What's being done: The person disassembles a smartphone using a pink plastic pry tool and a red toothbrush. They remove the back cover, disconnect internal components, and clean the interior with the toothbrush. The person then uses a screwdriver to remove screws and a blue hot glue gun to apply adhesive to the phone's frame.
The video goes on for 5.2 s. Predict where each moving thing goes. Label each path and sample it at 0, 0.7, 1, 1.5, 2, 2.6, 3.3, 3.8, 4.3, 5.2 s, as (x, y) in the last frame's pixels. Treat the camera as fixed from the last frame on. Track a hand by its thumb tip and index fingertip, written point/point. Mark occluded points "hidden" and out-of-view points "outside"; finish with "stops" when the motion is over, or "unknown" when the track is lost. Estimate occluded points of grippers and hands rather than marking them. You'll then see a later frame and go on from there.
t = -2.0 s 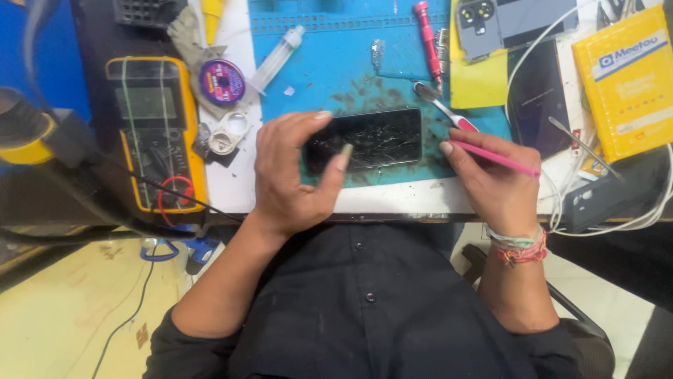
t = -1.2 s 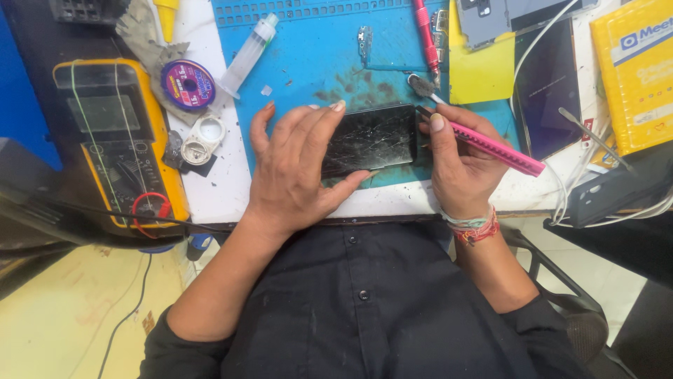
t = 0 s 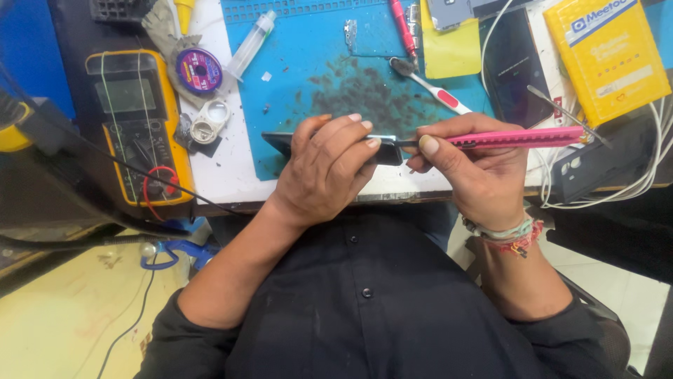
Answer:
pink pry tool: (496, 139) (493, 161) (454, 223) (490, 168) (461, 222) (476, 192) (481, 199) (477, 195) (471, 184) (484, 182)
left hand: (374, 153)/(373, 140) (375, 154)/(357, 144) (379, 147)/(362, 141) (380, 155)/(361, 149) (373, 155)/(361, 146) (370, 155)/(353, 133) (371, 161)/(349, 136) (375, 155)/(348, 132) (375, 153)/(350, 131) (372, 151)/(345, 127)
right hand: (429, 142)/(427, 131) (422, 154)/(422, 141) (400, 166)/(410, 162) (414, 162)/(416, 145) (409, 172)/(394, 171) (404, 171)/(414, 158) (410, 180)/(430, 164) (405, 178)/(419, 163) (400, 163)/(415, 146) (416, 169)/(429, 157)

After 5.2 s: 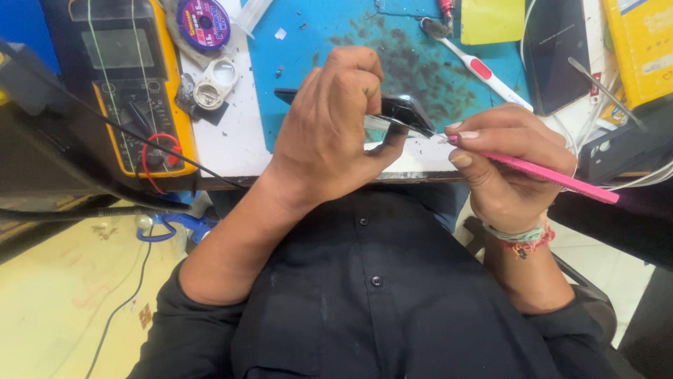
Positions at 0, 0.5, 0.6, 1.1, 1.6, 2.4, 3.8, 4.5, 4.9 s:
black smartphone with cracked screen: (357, 109) (385, 98) (387, 97) (375, 86) (365, 99) (344, 92) (302, 73) stops
pink pry tool: (528, 168) (564, 141) (560, 139) (534, 116) (500, 159) (458, 128) (403, 135) (432, 150) (418, 184)
left hand: (396, 127)/(372, 96) (411, 120)/(351, 85) (413, 118)/(347, 85) (392, 106)/(331, 70) (349, 82)/(316, 81) (315, 77)/(297, 82) (336, 108)/(260, 47) (324, 94)/(267, 4) (303, 86)/(271, 10)
right hand: (448, 150)/(465, 136) (458, 132)/(473, 121) (455, 123)/(468, 114) (446, 109)/(454, 104) (412, 133)/(428, 120) (399, 122)/(398, 111) (354, 124)/(362, 109) (375, 141)/(383, 136) (373, 149)/(385, 147)

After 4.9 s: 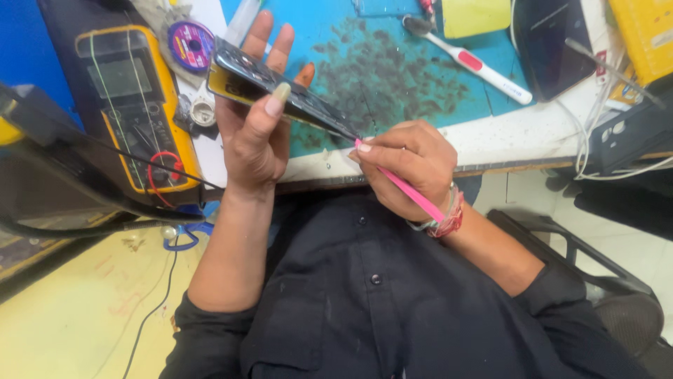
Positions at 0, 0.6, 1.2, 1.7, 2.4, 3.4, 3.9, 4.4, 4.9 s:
black smartphone with cracked screen: (280, 91) (286, 91) (287, 91) (287, 91) (290, 92) (296, 91) (315, 99) stops
pink pry tool: (400, 183) (411, 155) (417, 151) (410, 176) (427, 175) (434, 149) (384, 162) (385, 163) (386, 169)
left hand: (278, 100)/(243, 31) (296, 113)/(252, 47) (304, 113)/(258, 45) (302, 100)/(252, 41) (302, 100)/(261, 47) (296, 105)/(273, 35) (317, 125)/(307, 45) (316, 127)/(315, 41) (310, 138)/(317, 38)
right hand: (354, 152)/(362, 150) (355, 148)/(364, 139) (364, 140)/(374, 135) (376, 140)/(375, 136) (376, 149)/(387, 143) (392, 138)/(390, 141) (360, 146)/(366, 115) (364, 146)/(371, 118) (353, 158)/(370, 126)

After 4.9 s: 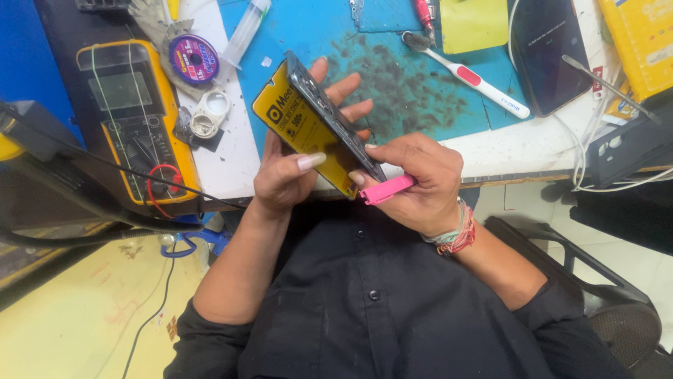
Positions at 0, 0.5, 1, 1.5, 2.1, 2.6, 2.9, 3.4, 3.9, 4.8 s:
black smartphone with cracked screen: (319, 124) (319, 125) (320, 126) (319, 125) (320, 124) (325, 119) (305, 119) (336, 141) (336, 116) (343, 123)
pink pry tool: (387, 189) (386, 190) (386, 190) (388, 190) (389, 189) (375, 195) (383, 185) (455, 82) hidden hidden
red precision screwdriver: (424, 13) (424, 13) (424, 13) (424, 13) (424, 13) (424, 13) (424, 13) (424, 13) (416, 16) (482, 78)
left hand: (312, 162)/(318, 61) (314, 165)/(321, 64) (318, 165)/(322, 63) (318, 166)/(322, 64) (318, 165)/(322, 63) (336, 155)/(321, 66) (304, 130)/(316, 62) (360, 140)/(347, 85) (364, 142)/(339, 81) (352, 150)/(332, 81)
right hand: (354, 178)/(371, 147) (356, 180)/(372, 150) (355, 179)/(373, 151) (355, 179)/(373, 151) (356, 178)/(375, 152) (348, 194)/(364, 157) (366, 177)/(374, 148) (470, 97)/(473, 80) (412, 22)/(420, 2) (474, 70)/(523, 36)

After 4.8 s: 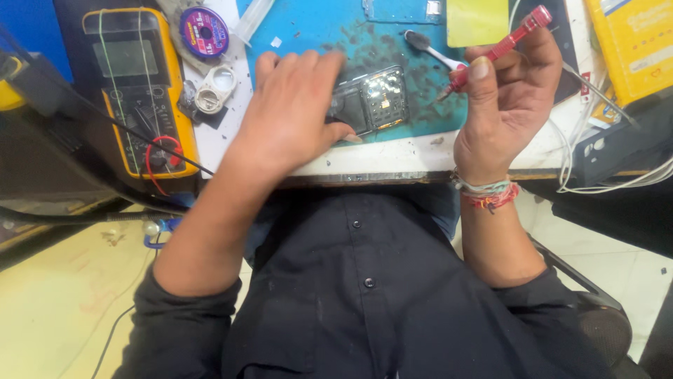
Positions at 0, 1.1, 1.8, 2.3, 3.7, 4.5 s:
black smartphone with cracked screen: (347, 105) (346, 100) (341, 93) (335, 93) (330, 93) (328, 93)
red precision screwdriver: (498, 51) (458, 37) (436, 42) (404, 44) (399, 26) (399, 25)
left hand: (354, 133)/(339, 62) (382, 132)/(365, 95) (372, 127)/(362, 75) (386, 121)/(376, 88) (381, 118)/(371, 88) (380, 118)/(370, 88)
right hand: (480, 61)/(528, 31) (438, 51)/(504, 25) (423, 58)/(474, 35) (417, 57)/(429, 42) (422, 33)/(428, 9) (426, 33)/(431, 3)

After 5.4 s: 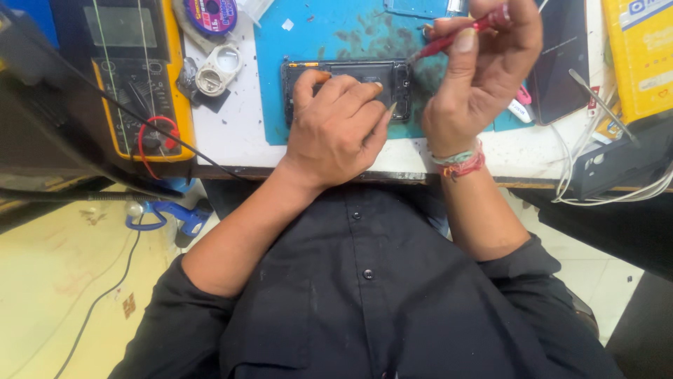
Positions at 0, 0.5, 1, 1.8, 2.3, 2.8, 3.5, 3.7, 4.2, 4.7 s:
red precision screwdriver: (463, 34) (439, 41) (421, 34) (426, 26) (418, 39) (418, 37) (424, 35) (472, 44) (456, 66) (439, 76)
left hand: (387, 113)/(379, 112) (388, 110)/(379, 107) (386, 112)/(379, 106) (388, 113)/(381, 106) (388, 111)/(380, 105) (387, 110)/(379, 105) (386, 114)/(379, 108) (391, 111)/(385, 85) (391, 117)/(376, 86) (390, 118)/(388, 105)
right hand: (468, 34)/(513, 3) (441, 43)/(485, 9) (424, 29)/(437, 3) (428, 31)/(440, 1) (434, 32)/(433, 7) (440, 38)/(438, 5) (440, 25)/outside (485, 46)/(531, 5) (465, 71)/(503, 42) (444, 82)/(474, 59)

